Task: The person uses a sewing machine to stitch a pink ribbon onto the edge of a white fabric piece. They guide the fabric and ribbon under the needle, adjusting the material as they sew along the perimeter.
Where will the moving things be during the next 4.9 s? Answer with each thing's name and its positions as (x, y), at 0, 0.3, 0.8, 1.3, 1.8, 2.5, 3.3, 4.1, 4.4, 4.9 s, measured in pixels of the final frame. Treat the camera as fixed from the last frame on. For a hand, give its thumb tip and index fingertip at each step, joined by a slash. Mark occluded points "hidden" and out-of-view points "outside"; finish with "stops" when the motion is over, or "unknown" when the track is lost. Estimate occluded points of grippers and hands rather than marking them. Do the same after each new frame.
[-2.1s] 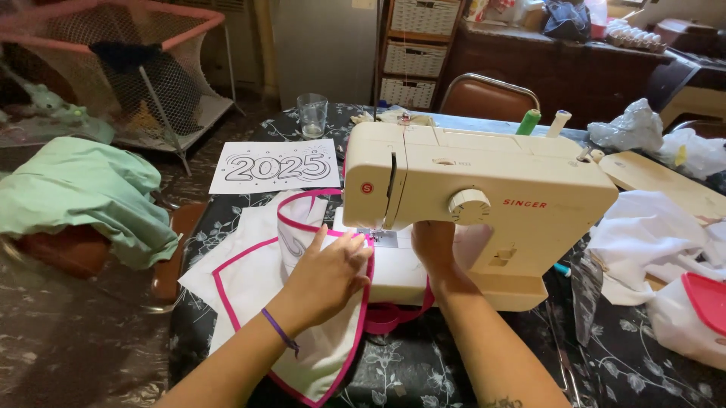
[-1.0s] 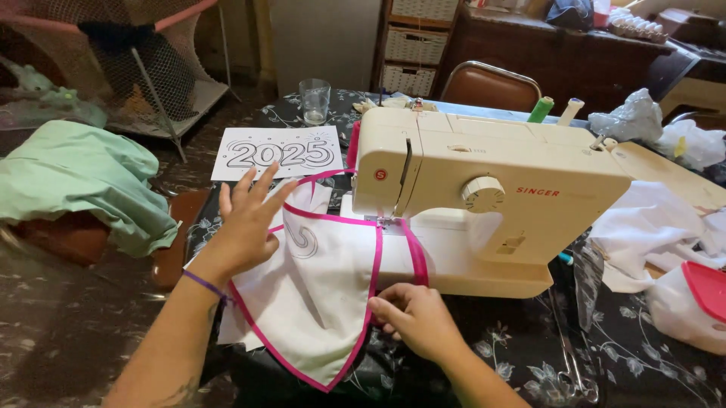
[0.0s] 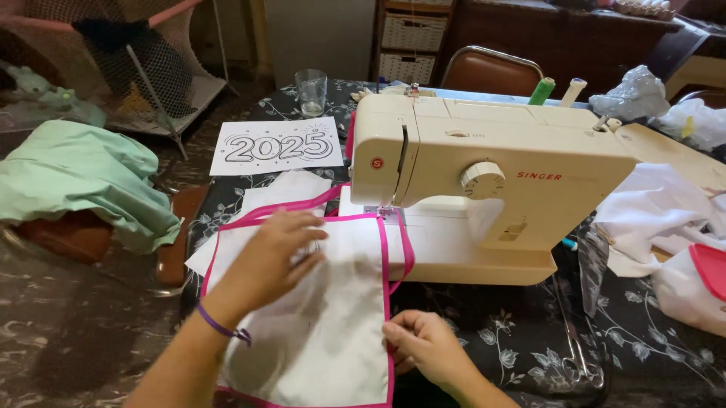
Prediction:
white fabric piece with pink ribbon trim: (304, 308) (293, 308) (289, 301) (293, 297) (294, 296) (296, 294) (296, 285) (295, 277) (295, 274) (295, 268)
left hand: (323, 255)/(328, 240) (375, 277)/(380, 248) (375, 256)/(372, 243) (380, 247)/(372, 215) (380, 248)/(372, 215) (384, 242)/(372, 215) (376, 260)/(379, 231) (378, 256)/(374, 222) (377, 257)/(376, 223) (378, 265)/(382, 239)
right hand: (385, 327)/(387, 339) (392, 277)/(402, 302) (502, 251)/(511, 239) (384, 292)/(389, 286) (378, 300)/(383, 306) (382, 293)/(385, 306) (377, 297)/(384, 315) (380, 297)/(382, 312) (381, 298)/(383, 314) (381, 298)/(376, 308)

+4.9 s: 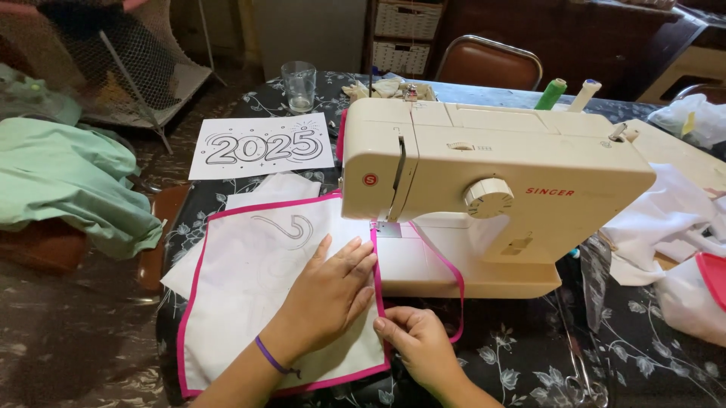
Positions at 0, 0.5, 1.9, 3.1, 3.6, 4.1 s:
white fabric piece with pink ribbon trim: (281, 291) (281, 287) (281, 273) (284, 257) (285, 253) (285, 246)
left hand: (372, 288)/(377, 258) (373, 286)/(375, 249) (362, 337)/(380, 279) (362, 312)/(379, 275) (364, 302)/(376, 269) (355, 294)/(374, 263)
right hand: (375, 321)/(371, 331) (375, 321)/(377, 338) (376, 316)/(390, 340) (377, 307)/(372, 319) (373, 310)/(390, 286) (379, 299)/(376, 286)

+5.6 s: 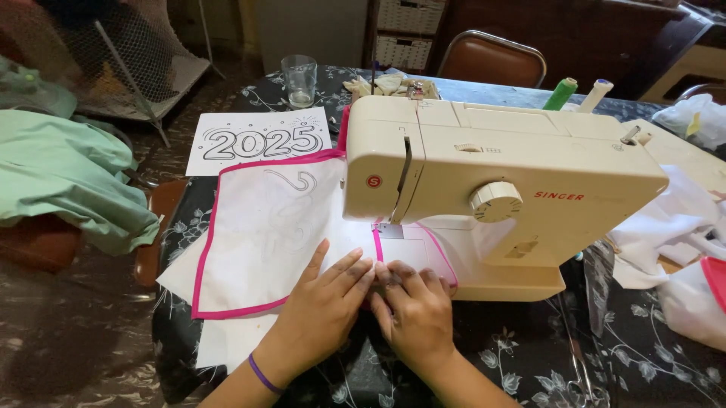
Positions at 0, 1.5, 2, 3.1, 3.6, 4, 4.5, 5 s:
white fabric piece with pink ribbon trim: (288, 231) (288, 221) (288, 219) (285, 215) (286, 216) (287, 216) (286, 217) (279, 218)
left hand: (360, 296)/(374, 269) (353, 284)/(370, 257) (360, 297)/(373, 247) (365, 302)/(372, 239) (365, 303)/(370, 233) (367, 302)/(371, 230) (367, 302)/(371, 232) (315, 290)/(325, 236)
right hand: (372, 289)/(378, 274) (383, 298)/(393, 269) (396, 285)/(424, 241) (499, 275)/(526, 251) (497, 279)/(528, 251) (496, 277)/(514, 257) (496, 278)/(531, 252) (422, 242)/(421, 221)

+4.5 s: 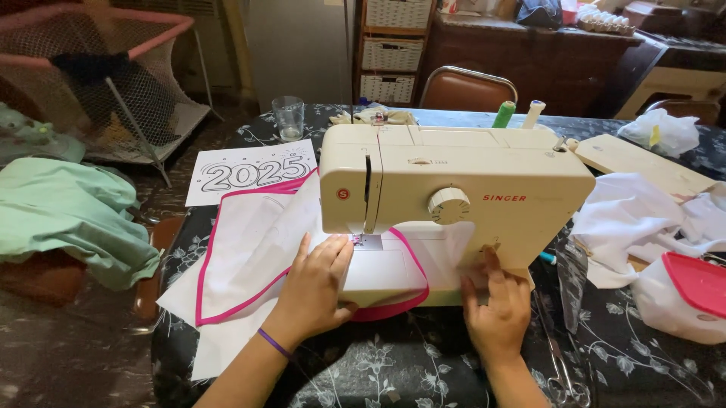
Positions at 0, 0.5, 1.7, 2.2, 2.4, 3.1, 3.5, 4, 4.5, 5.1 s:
white fabric piece with pink ribbon trim: (273, 235) (267, 236) (274, 294) (274, 305) (275, 306) (271, 312) (268, 314) (270, 312) (272, 312) (271, 306)
left hand: (351, 311)/(351, 244) (303, 303)/(309, 250) (373, 358)/(367, 348) (356, 280)/(356, 255) (356, 278)/(356, 255) (343, 272)/(341, 257) (344, 275)/(346, 245) (347, 274)/(344, 241) (351, 275)/(345, 239) (351, 269)/(341, 242)
right hand: (465, 278)/(491, 251) (395, 250)/(394, 231) (407, 240)/(411, 235) (405, 234)/(406, 246) (402, 239)/(405, 246) (348, 327)/(341, 335) (337, 333)/(332, 345) (339, 332)/(335, 344) (343, 327)/(335, 335) (343, 328)/(336, 333)

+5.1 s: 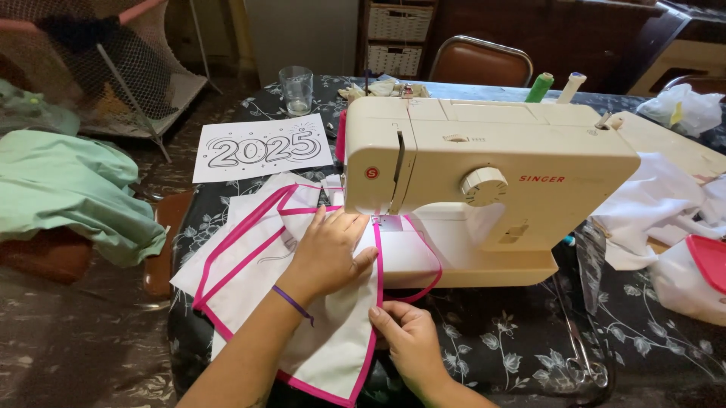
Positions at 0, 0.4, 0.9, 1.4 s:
left hand: (377, 251)/(365, 222) (374, 246)/(366, 218) (371, 238)/(355, 233) (365, 230)/(353, 233)

